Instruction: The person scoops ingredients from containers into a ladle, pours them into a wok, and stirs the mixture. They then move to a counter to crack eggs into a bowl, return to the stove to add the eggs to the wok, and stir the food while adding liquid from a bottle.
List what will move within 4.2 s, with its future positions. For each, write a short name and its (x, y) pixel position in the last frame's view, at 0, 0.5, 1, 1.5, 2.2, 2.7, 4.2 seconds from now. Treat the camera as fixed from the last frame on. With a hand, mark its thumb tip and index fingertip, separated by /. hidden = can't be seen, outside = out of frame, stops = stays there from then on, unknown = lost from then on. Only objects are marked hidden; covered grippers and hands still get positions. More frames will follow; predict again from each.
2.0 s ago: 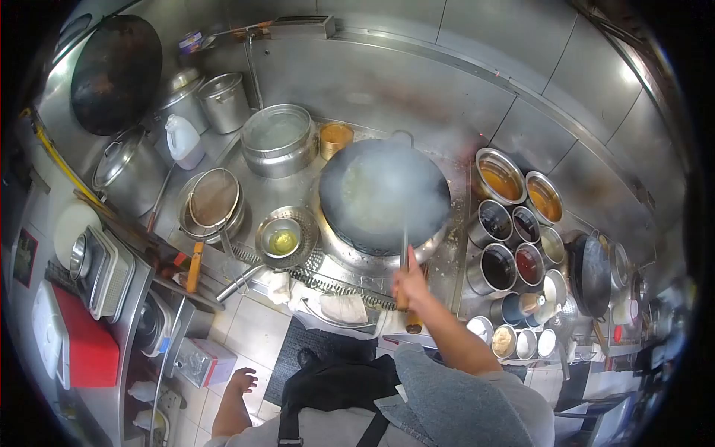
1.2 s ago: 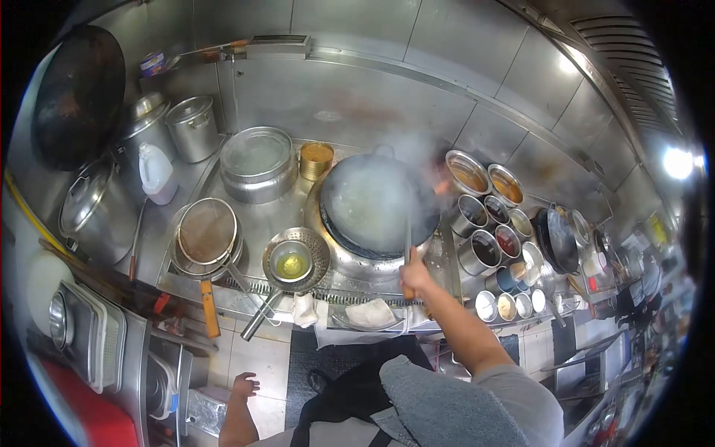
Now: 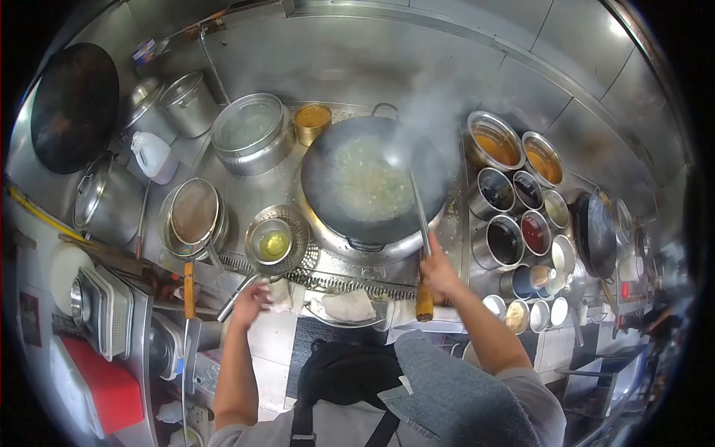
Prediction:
long metal ladle with wooden handle: (419, 207) (419, 218) (434, 202) (406, 216) (423, 235) (478, 270) (447, 280)
small steel egg bowl: (271, 241) (272, 241) (267, 232) (254, 205) (301, 181) (343, 150) outside
left hand: (265, 292)/(267, 282) (254, 252)/(251, 254) (248, 242)/(246, 241) (231, 217)/(229, 218) (273, 189)/(272, 188) (322, 153)/(316, 154) outside
right hand: (424, 262)/(432, 231) (414, 275)/(425, 242) (425, 258)/(432, 230) (421, 284)/(426, 245) (441, 319)/(449, 292) (466, 353)/(482, 327) (463, 370)/(477, 358)

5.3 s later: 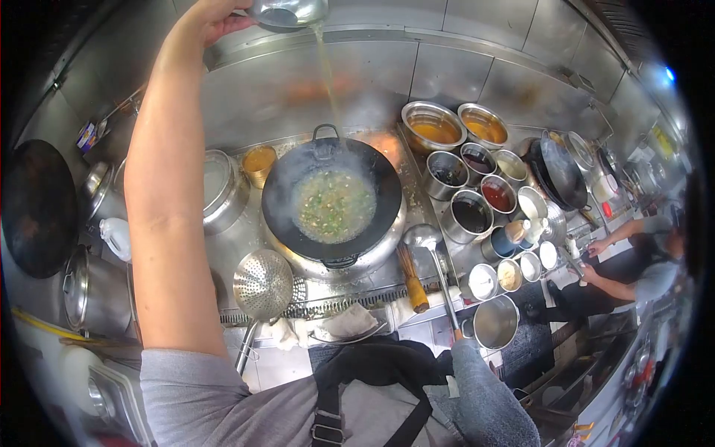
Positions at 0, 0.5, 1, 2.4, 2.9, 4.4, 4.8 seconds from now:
small steel egg bowl: (286, 11) outside outside (338, 180) (507, 326) outside outside
left hand: outside/(249, 3) outside/(233, 1) outside (310, 165)/(307, 154) (480, 329)/(488, 322) (413, 339)/(413, 321) (418, 341)/(412, 327)
right hand: (478, 371)/(492, 356) (491, 364)/(502, 350) (497, 366)/(509, 350) (489, 381)/(500, 367) outside outside outside

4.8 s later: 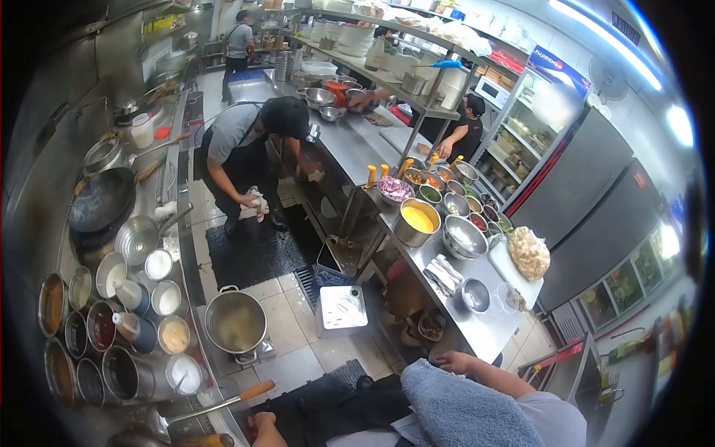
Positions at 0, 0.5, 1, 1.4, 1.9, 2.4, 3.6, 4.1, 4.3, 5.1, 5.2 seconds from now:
left hand: (269, 410)/(256, 415) (331, 361)/(322, 355) (311, 278)/(303, 273) (282, 239)/(275, 237) (245, 167)/(246, 165) (271, 120)/(276, 118) (260, 69)/(260, 66) (276, 73)/(277, 71) (276, 73)/(274, 72) (281, 70)/(283, 68) (285, 67)/(286, 67)
right hand: (440, 366)/(435, 355) (441, 364)/(439, 359) (429, 321)/(425, 318) (405, 282)/(401, 280) (354, 221)/(353, 219) (344, 169)/(348, 161) (362, 62)/(365, 53) (342, 52)/(343, 44) (336, 50)/(336, 42) (352, 55)/(357, 55) (354, 56)/(359, 55)

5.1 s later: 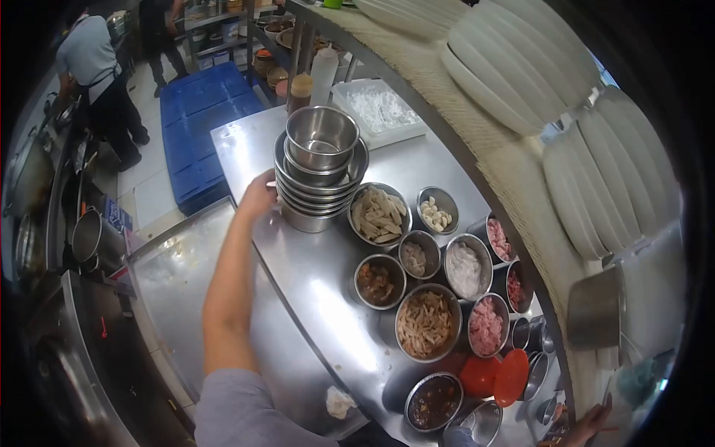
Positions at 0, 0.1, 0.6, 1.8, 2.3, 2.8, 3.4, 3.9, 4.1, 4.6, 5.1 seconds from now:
squeeze bottle with tan cap: (299, 96) (299, 96) (312, 85) hidden hidden hidden hidden hidden hidden hidden hidden
left hand: (277, 189)/(282, 170) (285, 152)/(290, 144) (311, 78)/(309, 80) unknown
right hand: (601, 404)/(609, 392) (601, 404)/(609, 394) (598, 416)/(608, 408) unknown

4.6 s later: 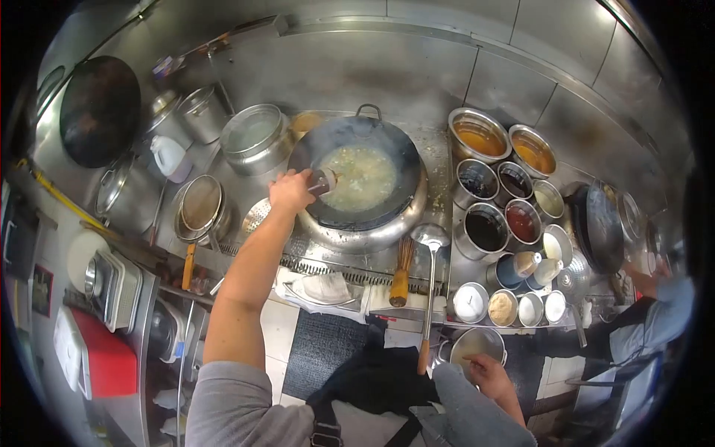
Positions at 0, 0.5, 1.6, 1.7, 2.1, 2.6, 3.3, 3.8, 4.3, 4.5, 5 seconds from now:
squeeze bottle with tan cap: (316, 182) (301, 144) hidden hidden hidden outside outside stops
left hand: (310, 199)/(309, 174) (299, 140)/(306, 134) (318, 175)/(320, 165) unknown
right hand: (472, 366)/(466, 355) (439, 338)/(438, 324) outside/(409, 440) unknown

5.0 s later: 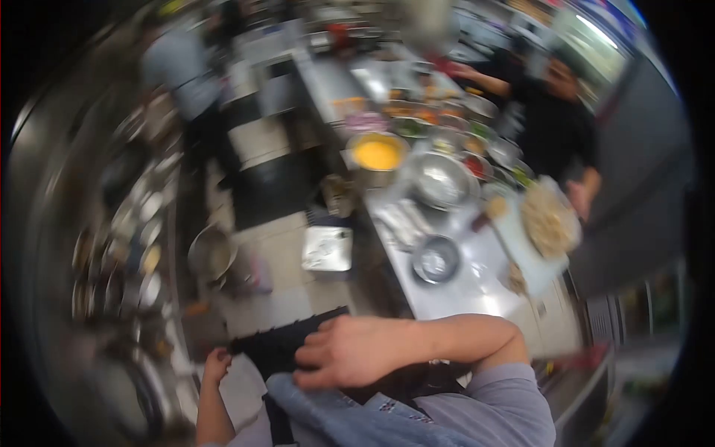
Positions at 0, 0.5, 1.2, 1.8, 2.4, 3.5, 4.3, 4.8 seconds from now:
long metal ladle with wooden handle: (166, 319) (166, 319) (168, 318) (133, 318) (215, 286) (308, 350) (300, 344) (318, 385)
small folded white cloth: hidden outside outside (147, 405) (162, 434) (261, 406) (252, 406) (256, 394)
black two-handled wok: (126, 387) (126, 387) (126, 387) (128, 394) (125, 389) (285, 318) (282, 314) (286, 312)
left hand: (229, 356)/(225, 350) outside outside (135, 404)/(137, 398) (152, 426)/(154, 422) (266, 405)/(266, 395) (259, 406)/(258, 398) (261, 390)/(262, 385)
right hand: (330, 379)/(302, 370) (116, 367)/(102, 364) (205, 327)/(193, 314) (175, 354)/(171, 348) (296, 381)/(294, 371) (337, 410)/(331, 380) (346, 411)/(326, 384) outside/(347, 423)

